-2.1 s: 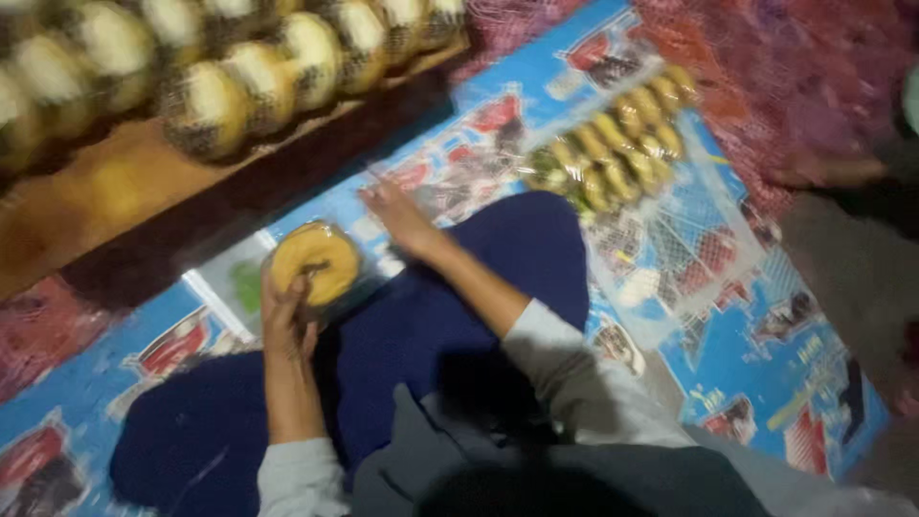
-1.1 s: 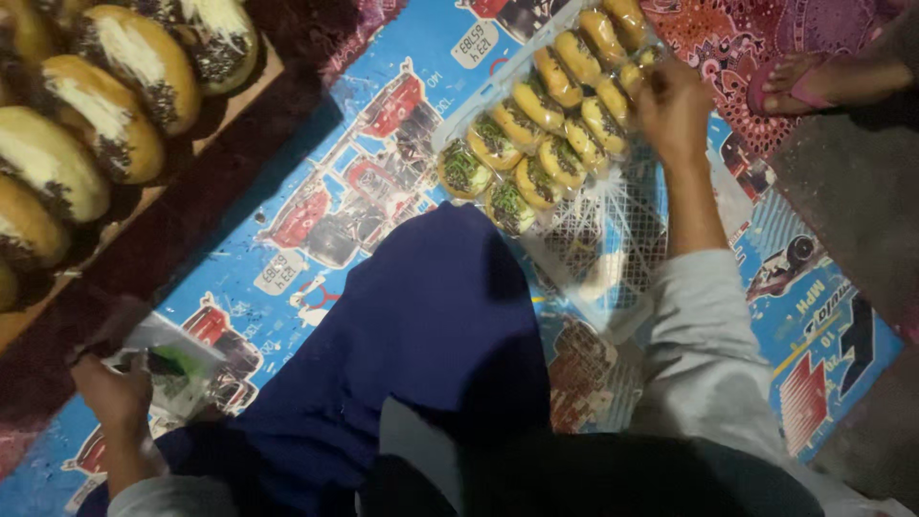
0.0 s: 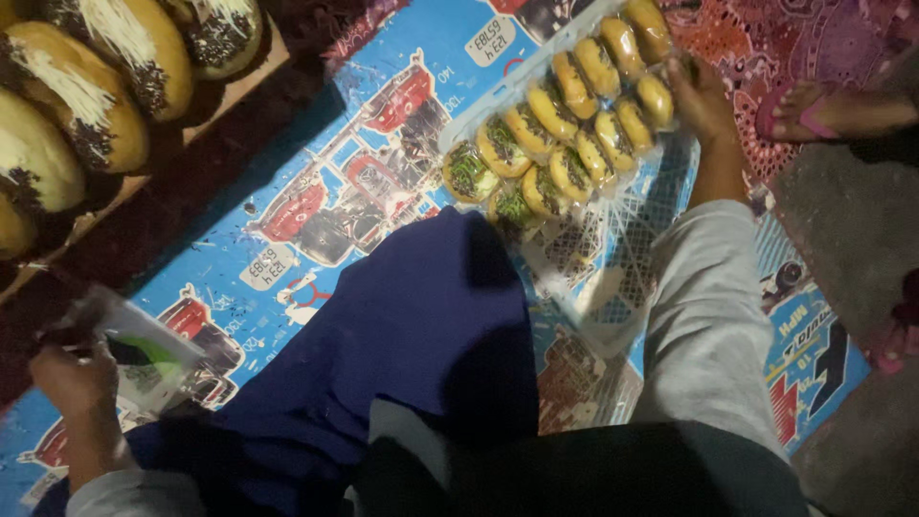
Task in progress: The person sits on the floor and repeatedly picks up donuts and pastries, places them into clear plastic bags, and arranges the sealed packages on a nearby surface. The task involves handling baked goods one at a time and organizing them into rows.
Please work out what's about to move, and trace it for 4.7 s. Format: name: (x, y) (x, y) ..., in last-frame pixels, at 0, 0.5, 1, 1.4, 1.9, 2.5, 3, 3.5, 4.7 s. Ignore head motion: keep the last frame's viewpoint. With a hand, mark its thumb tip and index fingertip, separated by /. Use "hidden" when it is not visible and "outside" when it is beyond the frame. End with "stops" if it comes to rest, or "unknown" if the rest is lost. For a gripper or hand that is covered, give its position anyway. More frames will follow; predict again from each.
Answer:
plastic-wrapped donut: (656, 98) (675, 85) (669, 89) (663, 84) (655, 91) (645, 98) stops
chocolate and cheese topped donut: (11, 223) (11, 223) (11, 223) (11, 223) (11, 223) (11, 223) (11, 223) (11, 223) outside
clear plastic bag with green logo: (136, 359) (141, 352) (142, 345) (137, 346) (144, 333) (155, 347) (40, 382) (5, 393) outside
left hand: (91, 342)/(88, 335) (97, 336)/(91, 329) (99, 338)/(89, 338) (92, 344)/(86, 344) (105, 346)/(101, 345) (156, 366)/(139, 346) (41, 398)/outside outside (47, 401)/(1, 369)
right hand: (657, 68)/(681, 50) (676, 90)/(677, 63) (646, 99)/(688, 58) (596, 140)/(672, 64) outside (284, 260)/(249, 202) (33, 435)/outside (88, 410)/(46, 392) outside

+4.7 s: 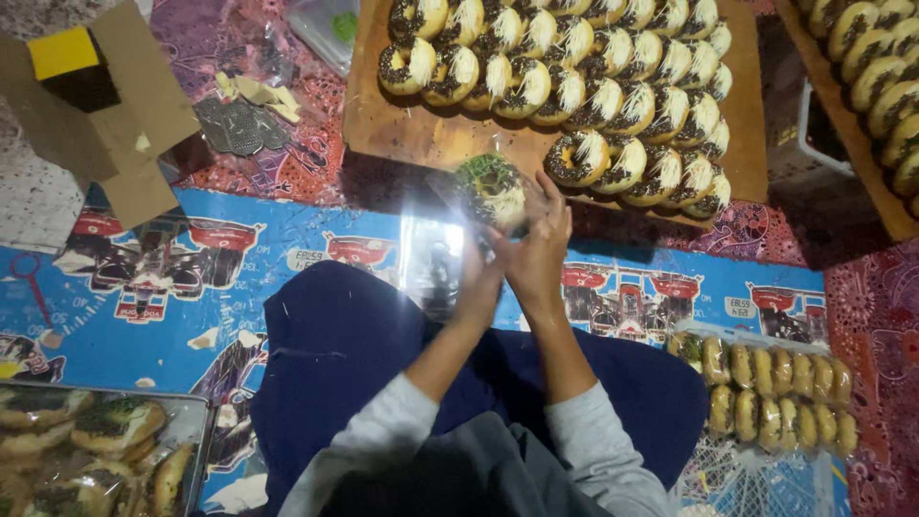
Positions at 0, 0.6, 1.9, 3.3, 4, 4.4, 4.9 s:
chocolate and cheese topped donut: (491, 192) (387, 307) (333, 360) (513, 278) (513, 286) stops
clear plastic bag with green logo: (487, 187) (391, 305) (337, 353) (515, 280) hidden hidden (521, 292)
clear plastic bag with green logo: hidden hidden (451, 254) (451, 254) (453, 244) (454, 227) (468, 234)
left hand: (501, 247)/(472, 210) (370, 325)/(367, 312) (264, 352)/(311, 330) (439, 226)/(443, 216) (427, 217)/(425, 206) (460, 254)/(457, 251) (454, 253)/(445, 222)
right hand: (480, 233)/(519, 182) (397, 315)/(398, 281) (367, 338)/(354, 319) (531, 259)/(540, 250) (491, 230)/(500, 209) (493, 251)/(503, 221) (472, 269)/(479, 230)

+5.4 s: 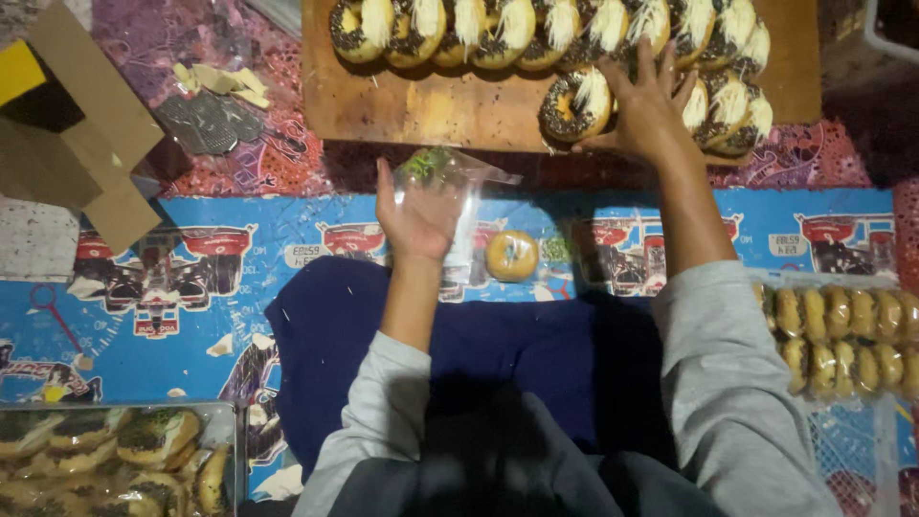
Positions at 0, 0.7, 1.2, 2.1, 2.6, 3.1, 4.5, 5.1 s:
chocolate and cheese topped donut: (577, 106) (443, 194) (382, 240) (347, 374) (363, 384) (351, 403) (546, 258) (505, 272)
clear plastic bag with green logo: (438, 187) (439, 189) (392, 243) (350, 365) (367, 376) (355, 395) (545, 258) (505, 271)
left hand: (380, 168)/(425, 156) (400, 200)/(441, 161) (431, 320)/(417, 294) (308, 364)/(313, 349) (291, 363)/(316, 343) (306, 374)/(327, 371) (519, 212)/(505, 217) (416, 210)/(414, 198)
right hand: (580, 153)/(607, 63) (446, 236)/(475, 170) (403, 273)/(419, 218) (378, 291)/(376, 276) (387, 325)/(370, 332) (412, 243)/(416, 223) (587, 240)/(576, 231) (540, 225)/(546, 195)

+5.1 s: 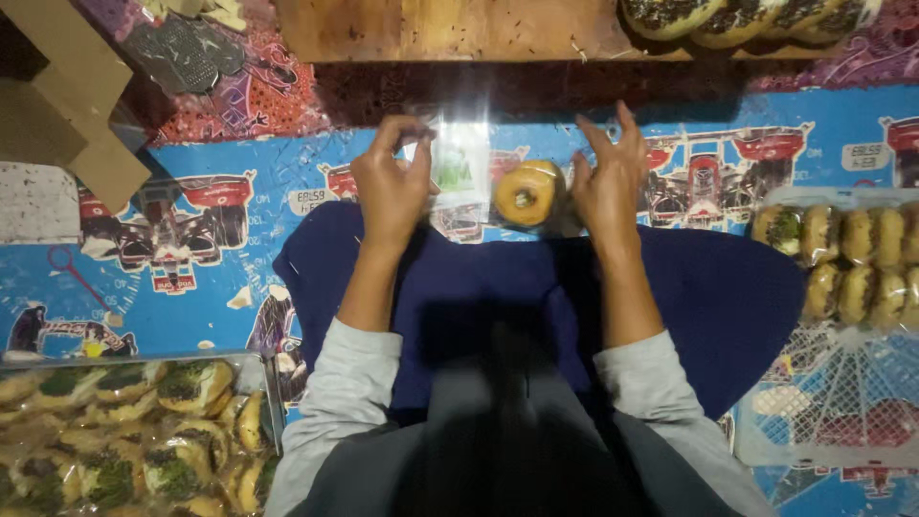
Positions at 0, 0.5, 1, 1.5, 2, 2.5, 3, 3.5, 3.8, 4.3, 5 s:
chocolate and cheese topped donut: (668, 11) (668, 11) (668, 11) (668, 11) (668, 11) (690, 52) (496, 200) (554, 220) (587, 235) (589, 209) (573, 68)
clear plastic bag with green logo: (452, 161) (487, 179) (524, 207) (553, 135) (475, 120) (458, 124) (456, 111) (500, 127) (502, 105) (495, 95) (505, 139)
left hand: (430, 143)/(428, 128) (471, 176)/(466, 167) (504, 196)/(507, 188) (553, 208)/(518, 155) (480, 128)/(463, 58) (409, 109)/(425, 77) (426, 132)/(445, 88) (460, 119)/(487, 91) (468, 114)/(473, 106) (461, 113)/(466, 115) (464, 139)/(471, 133)
right hand: (569, 160)/(579, 123) (515, 187)/(521, 179) (556, 192)/(559, 181) (549, 187)/(573, 120) (631, 113)/(696, 17) (664, 109)/(740, 8) (485, 235)/(536, 162) (526, 236)/(592, 177) (559, 259)/(630, 197) (562, 229)/(627, 178) (544, 162)/(587, 87)

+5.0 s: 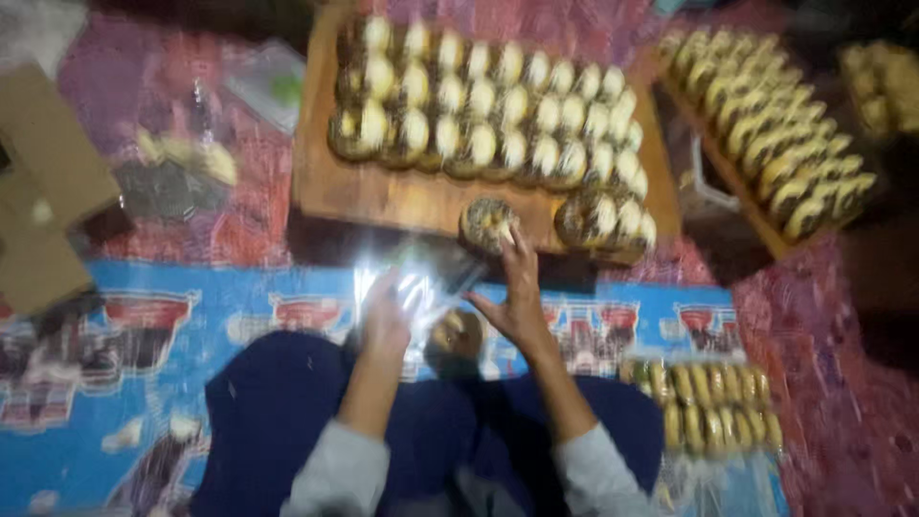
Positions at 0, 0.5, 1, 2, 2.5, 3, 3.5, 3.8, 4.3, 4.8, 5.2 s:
chocolate and cheese topped donut: (490, 225) (489, 218) (489, 218) (473, 301) (427, 256) (402, 300) (277, 478) (295, 476) (305, 431) (307, 436) (265, 407)
clear plastic bag with green logo: (424, 280) (450, 283) (485, 283) (368, 272) (421, 254) (398, 305) (277, 464) (294, 466) (305, 420) (304, 427) (265, 406)
left hand: (394, 277)/(398, 273) (444, 282)/(434, 256) (464, 304)/(450, 279) (318, 258)/(342, 244) (421, 302)/(411, 270) (429, 389)/(422, 352) (237, 444)/(249, 432) (267, 445)/(267, 426) (275, 461)/(269, 441) (245, 428)/(266, 410) (212, 436)/(217, 448)
right hand: (468, 289)/(496, 239) (472, 293)/(472, 285) (457, 305)/(473, 253) (455, 317)/(487, 270) (417, 291)/(454, 242) (400, 336)/(415, 279) (287, 449)/(292, 441) (283, 466)/(255, 444) (351, 447)/(339, 388) (332, 383)/(316, 379) (316, 371)/(320, 379)

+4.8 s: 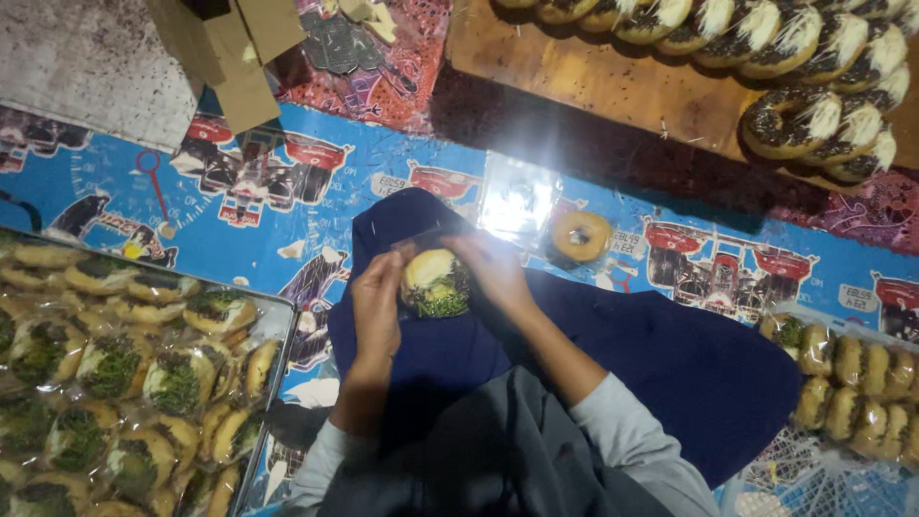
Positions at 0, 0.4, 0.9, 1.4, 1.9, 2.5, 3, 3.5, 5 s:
chocolate and cheese topped donut: hidden hidden hidden hidden (580, 253) (557, 246) (723, 389) (779, 424) (766, 437)
chocolate and cheese topped donut: (580, 237) (580, 237) (580, 237) (580, 237) (585, 244) (568, 237) (740, 386) (813, 433) (801, 450)
chocolate and cheese topped donut: (435, 281) (411, 239) (427, 287) (536, 277) (590, 236) (577, 228) (760, 383) (846, 442) (842, 461)
clear plastic bag with green logo: hidden hidden hidden hidden (580, 254) (557, 247) (722, 389) (779, 424) (766, 437)
clear plastic bag with green logo: (580, 237) (580, 237) (580, 237) (580, 237) (585, 244) (568, 237) (740, 386) (813, 433) (801, 450)
clear plastic bag with green logo: (434, 274) (410, 239) (425, 288) (533, 278) (588, 237) (574, 229) (746, 379) (838, 442) (835, 461)
left hand: (390, 259)/(407, 252) (369, 248)/(371, 260) (394, 310)/(395, 328) (511, 279)/(504, 279) (577, 226)/(557, 230) (572, 211)/(564, 201) (695, 324)/(700, 291) (640, 337)/(644, 318) (624, 330)/(623, 315)
right hand: (464, 243)/(451, 238) (456, 222)/(457, 232) (468, 290)/(478, 299) (556, 263)/(547, 261) (610, 225)/(624, 227) (622, 225)/(597, 227) (779, 404)/(779, 374) (756, 425)/(862, 439) (821, 455)/(854, 460)

